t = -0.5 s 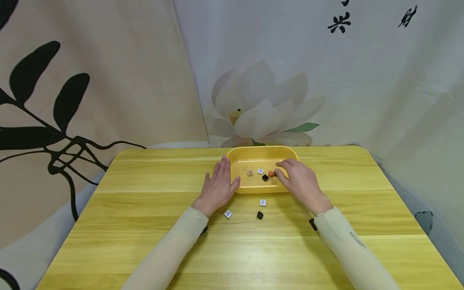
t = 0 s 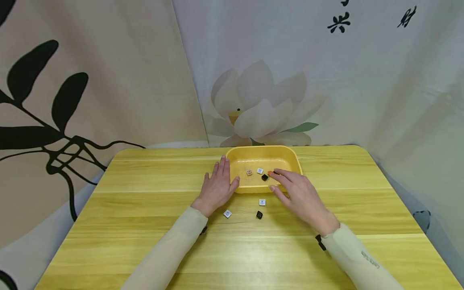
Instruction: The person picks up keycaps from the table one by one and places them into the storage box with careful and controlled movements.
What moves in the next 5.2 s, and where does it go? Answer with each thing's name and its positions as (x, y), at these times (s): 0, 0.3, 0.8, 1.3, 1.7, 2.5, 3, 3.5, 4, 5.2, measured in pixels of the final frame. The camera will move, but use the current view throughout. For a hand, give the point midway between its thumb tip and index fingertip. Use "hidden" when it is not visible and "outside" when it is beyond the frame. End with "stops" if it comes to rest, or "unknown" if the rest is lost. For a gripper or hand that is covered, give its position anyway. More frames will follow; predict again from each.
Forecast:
black keycap: (259, 214) (259, 214) (259, 214) (259, 214) (259, 214) hidden hidden hidden (271, 180) (254, 169)
right hand: (266, 182) (266, 190) (254, 212) (244, 225) (246, 224) (256, 222) (261, 212) (265, 197) (262, 182) (249, 170)

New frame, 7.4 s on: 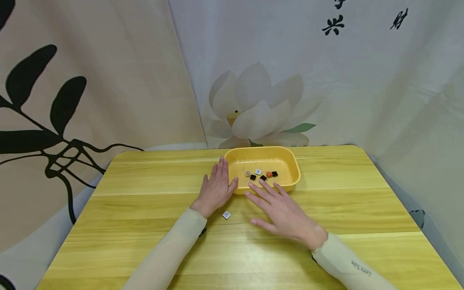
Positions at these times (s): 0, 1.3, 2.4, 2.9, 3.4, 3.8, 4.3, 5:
right hand: (244, 206) (251, 212) (262, 210) (261, 203) (264, 189) (268, 181) (266, 170) (260, 165)

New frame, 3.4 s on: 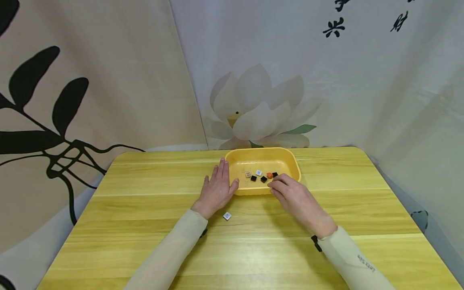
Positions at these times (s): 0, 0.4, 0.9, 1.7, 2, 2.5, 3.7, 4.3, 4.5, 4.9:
right hand: (265, 190) (268, 183) (267, 171) (260, 166) (258, 168) (259, 165) (288, 168) stops

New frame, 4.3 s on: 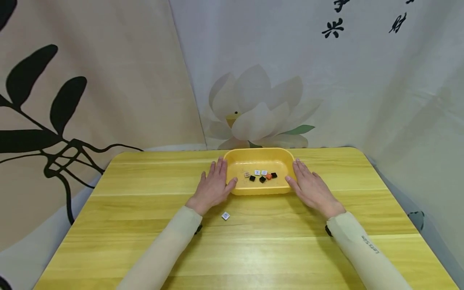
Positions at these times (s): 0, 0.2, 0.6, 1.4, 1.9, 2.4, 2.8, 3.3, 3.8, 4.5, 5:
pale pink keycap: hidden hidden (211, 195) hidden hidden hidden hidden (220, 177) (238, 173) (243, 176) (246, 178)
left hand: (226, 169) (220, 165) (207, 165) (215, 187) (212, 195) (208, 197) (208, 191) (219, 176) (237, 173) (242, 180) (243, 177)

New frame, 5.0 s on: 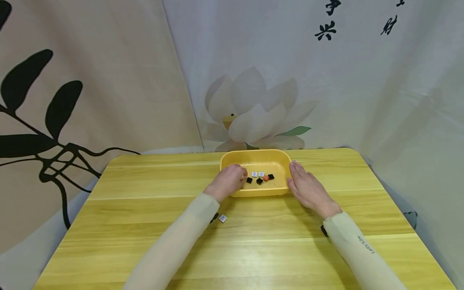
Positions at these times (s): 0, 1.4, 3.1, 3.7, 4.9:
left hand: (240, 179) (210, 190) (203, 210) (200, 210) (210, 198)

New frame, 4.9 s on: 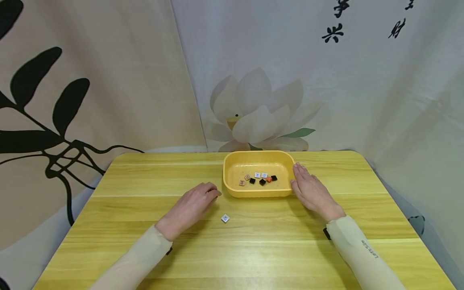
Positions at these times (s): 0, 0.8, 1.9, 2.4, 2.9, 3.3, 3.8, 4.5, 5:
left hand: (213, 197) (235, 181) (242, 171) (240, 171) (245, 170) (238, 170) (234, 184) (239, 216) (234, 226)

